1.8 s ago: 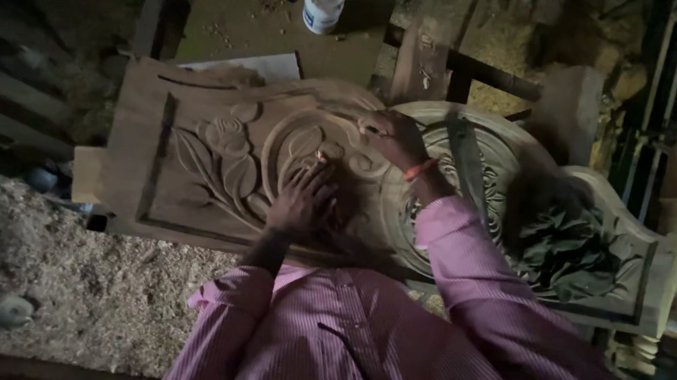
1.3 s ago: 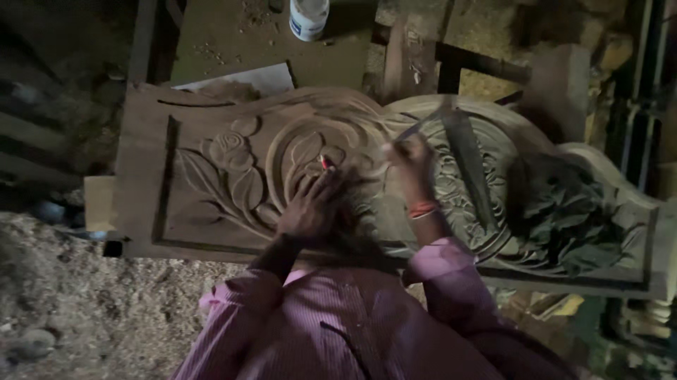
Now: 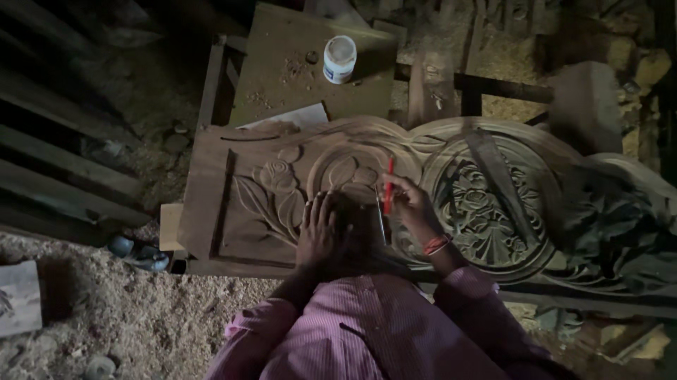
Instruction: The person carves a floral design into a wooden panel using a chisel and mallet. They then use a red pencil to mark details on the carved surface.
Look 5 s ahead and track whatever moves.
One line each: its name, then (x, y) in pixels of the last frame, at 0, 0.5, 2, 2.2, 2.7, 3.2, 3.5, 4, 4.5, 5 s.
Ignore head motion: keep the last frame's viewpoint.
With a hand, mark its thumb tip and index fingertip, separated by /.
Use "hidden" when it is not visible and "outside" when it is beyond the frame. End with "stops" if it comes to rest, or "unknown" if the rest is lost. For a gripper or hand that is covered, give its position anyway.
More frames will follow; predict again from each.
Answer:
red pencil: (389, 186) (385, 181) (388, 181) (392, 177) (394, 172) (394, 178) (386, 186) (389, 185) (393, 179) (392, 177)
left hand: (349, 228)/(336, 206) (351, 227)/(341, 208) stops
right hand: (394, 193)/(386, 181) (367, 174)/(364, 180) (365, 180)/(366, 175) (368, 174)/(369, 170) (371, 170)/(372, 162) (367, 181)/(368, 181) (363, 189)/(363, 185) (367, 182)/(368, 179) (370, 174)/(371, 168) (371, 173)/(373, 165)

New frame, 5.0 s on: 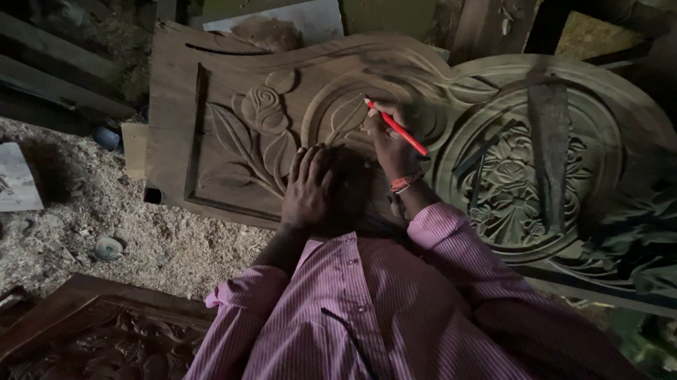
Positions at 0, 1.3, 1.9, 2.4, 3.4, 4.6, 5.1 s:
red pencil: (397, 127) (439, 169) (530, 153) (430, 94) (434, 110) (429, 95) (437, 98)
left hand: (334, 182)/(334, 162) (371, 190)/(368, 181) (426, 187)/(423, 175) (404, 191)/(392, 158) (400, 181)/(393, 155) stops
right hand: (372, 119)/(376, 108) (439, 158)/(449, 146) (522, 127)/(508, 128) (396, 102)/(396, 97) (403, 111)/(405, 106) (397, 101)/(396, 99) (404, 101)/(403, 99)

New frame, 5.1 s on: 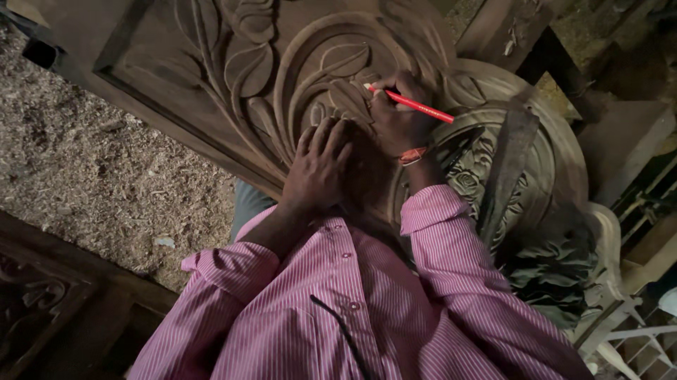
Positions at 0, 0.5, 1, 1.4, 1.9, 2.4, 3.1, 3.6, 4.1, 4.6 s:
red pencil: (410, 103) (417, 116) (414, 101) (417, 104) (423, 112) (418, 95) (418, 98) (434, 96) (426, 100) (427, 105)
right hand: (380, 93)/(380, 90) (385, 102)/(386, 98) (382, 88)/(380, 85) (386, 91)/(384, 90) (389, 101)/(389, 98) (386, 84)/(385, 81) (386, 84)/(385, 83) (403, 86)/(398, 85) (393, 86)/(392, 85) (395, 93)/(393, 94)

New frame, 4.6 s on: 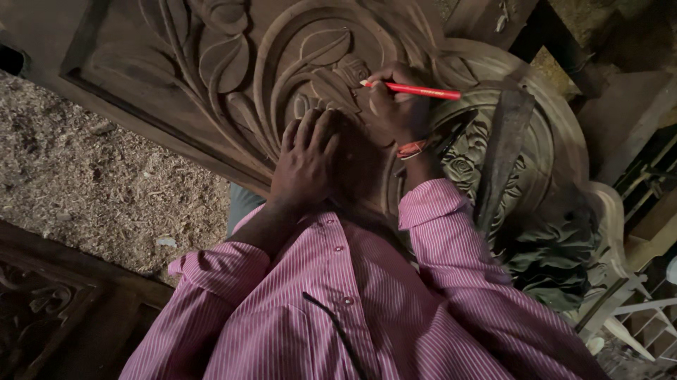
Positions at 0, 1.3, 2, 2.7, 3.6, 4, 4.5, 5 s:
red pencil: (411, 90) (416, 86) (399, 76) (414, 71) (404, 67) (420, 54) (405, 56) (413, 83)
left hand: (333, 158)/(336, 129) (336, 156)/(335, 129) (335, 158)/(336, 129) (343, 158)/(334, 134) (332, 159)/(332, 130) (343, 159)/(336, 128) (347, 160)/(336, 128) (341, 158)/(332, 131)
right hand: (377, 80)/(376, 81) (383, 75)/(379, 75) (364, 68)/(362, 69) (378, 57)/(373, 57) (374, 54)/(370, 58) (380, 42)/(377, 48) (371, 56)/(367, 56) (379, 80)/(374, 81)

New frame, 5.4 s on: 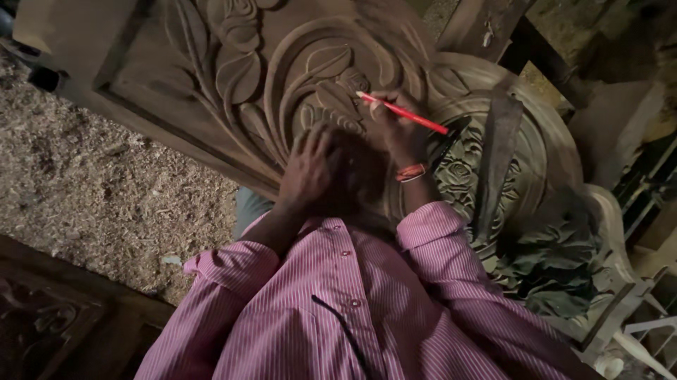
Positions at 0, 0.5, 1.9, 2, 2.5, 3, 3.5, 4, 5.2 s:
red pencil: (403, 113) (361, 89) (402, 135) (403, 129) (402, 126) stops
left hand: (340, 163)/(340, 149) (352, 182)/(351, 162) (341, 198)/(346, 176) (339, 197)/(346, 178) (340, 198)/(348, 181) (340, 202)/(347, 181) (340, 195)/(346, 176) stops
right hand: (377, 105)/(376, 100) (331, 89)/(329, 85) (374, 129)/(372, 126) (373, 124)/(371, 122) (371, 121)/(370, 121) (371, 122)/(371, 123) (372, 124)/(372, 124) (367, 123)/(368, 122) (367, 121)/(365, 119)

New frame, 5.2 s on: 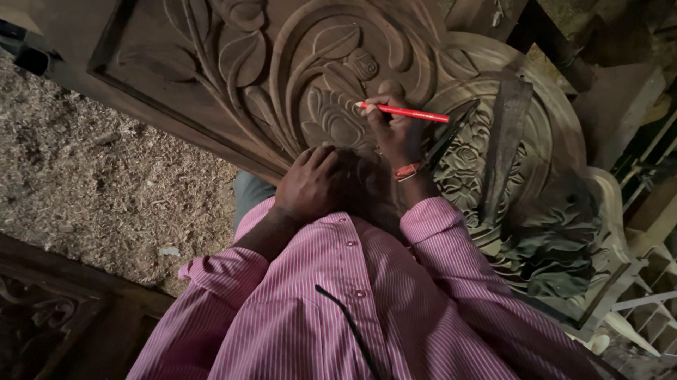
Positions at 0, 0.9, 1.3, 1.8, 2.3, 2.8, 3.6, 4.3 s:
red pencil: (404, 112) (409, 126) (415, 125) (394, 110) (394, 101) (393, 95) (385, 91) (378, 133)
left hand: (344, 187)/(349, 168) (340, 189)/(347, 168) (341, 189)/(348, 169) (343, 186)/(349, 169) (340, 188)/(348, 171) (342, 187)/(348, 171) (339, 190)/(348, 171) (319, 192)/(319, 170)
right hand: (371, 108)/(369, 106) (378, 125)/(377, 122) (383, 120)/(382, 120) (364, 106)/(362, 105) (360, 102)/(358, 102) (360, 94)/(357, 94) (353, 101)/(350, 102) (359, 124)/(353, 119)

